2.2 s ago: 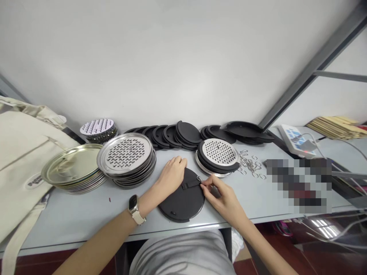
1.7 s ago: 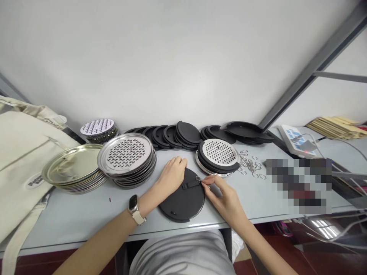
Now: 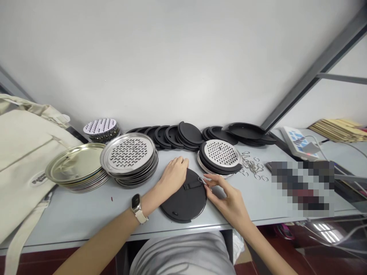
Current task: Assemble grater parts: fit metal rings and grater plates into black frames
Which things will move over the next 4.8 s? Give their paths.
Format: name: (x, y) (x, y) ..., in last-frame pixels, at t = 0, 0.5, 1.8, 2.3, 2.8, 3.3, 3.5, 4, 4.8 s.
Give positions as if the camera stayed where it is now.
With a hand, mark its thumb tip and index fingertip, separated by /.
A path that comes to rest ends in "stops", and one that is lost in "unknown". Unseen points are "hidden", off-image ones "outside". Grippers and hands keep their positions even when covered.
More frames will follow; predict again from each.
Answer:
right hand: (208, 187)/(205, 178) (207, 187)/(204, 181) (209, 190)/(209, 191) (208, 184)/(207, 181) (207, 186)/(204, 183) stops

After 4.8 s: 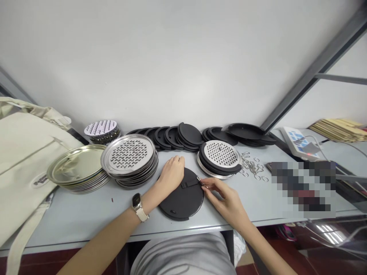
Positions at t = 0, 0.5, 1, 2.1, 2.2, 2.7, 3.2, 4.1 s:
left hand: (179, 165)/(182, 167) (179, 165)/(183, 167) (179, 165)/(183, 167) (197, 186)/(194, 183) stops

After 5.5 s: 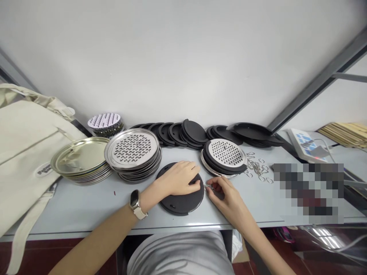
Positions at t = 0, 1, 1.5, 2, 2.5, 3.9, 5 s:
small metal wire ring: (208, 186) (211, 176) (205, 175) (201, 177) (203, 177) (207, 173) (202, 175)
right hand: (209, 188)/(208, 185) (215, 179)/(213, 179) (209, 177)/(206, 175) (207, 180)/(203, 179) (207, 179)/(205, 175) (208, 177)/(215, 190) (203, 177)/(203, 189)

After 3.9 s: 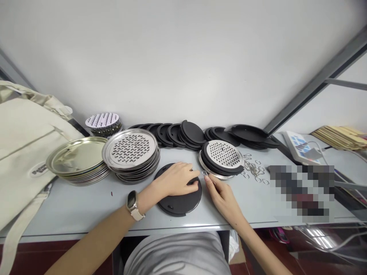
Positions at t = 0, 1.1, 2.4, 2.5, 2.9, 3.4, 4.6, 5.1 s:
small metal wire ring: (204, 173) (199, 176) hidden hidden (198, 178) stops
left hand: (196, 182)/(191, 181) (196, 182)/(193, 180) (197, 183)/(195, 182) (196, 184)/(195, 182) (196, 185)/(189, 181) (197, 186)/(187, 185) (200, 187)/(201, 181) (200, 187)/(200, 182)
right hand: (205, 178)/(212, 191) (201, 177)/(201, 189) (200, 176)/(201, 192) (200, 177)/(202, 192) (200, 178)/(207, 195) (200, 179)/(207, 196) (200, 183)/(210, 196) (201, 182)/(207, 196)

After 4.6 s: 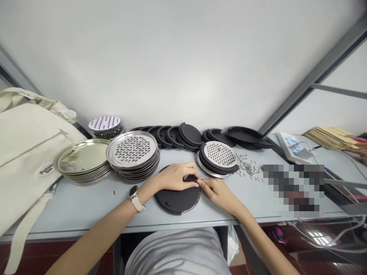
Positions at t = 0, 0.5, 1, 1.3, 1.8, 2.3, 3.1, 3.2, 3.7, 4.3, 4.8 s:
right hand: (198, 181)/(208, 194) (200, 181)/(205, 194) (199, 181)/(204, 194) (200, 181)/(202, 194) (200, 181)/(200, 193) (200, 182)/(199, 191) (200, 182)/(200, 192) (200, 182)/(200, 192) (200, 183)/(205, 194) (200, 184)/(200, 193) (201, 186)/(202, 193)

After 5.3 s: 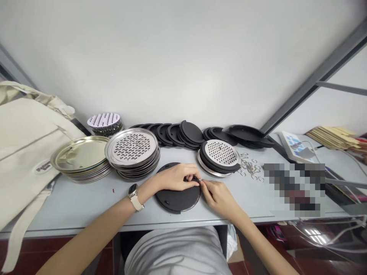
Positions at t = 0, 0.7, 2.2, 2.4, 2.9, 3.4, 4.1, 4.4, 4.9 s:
left hand: (196, 184)/(198, 183) (196, 184)/(198, 183) (197, 183)/(203, 180) stops

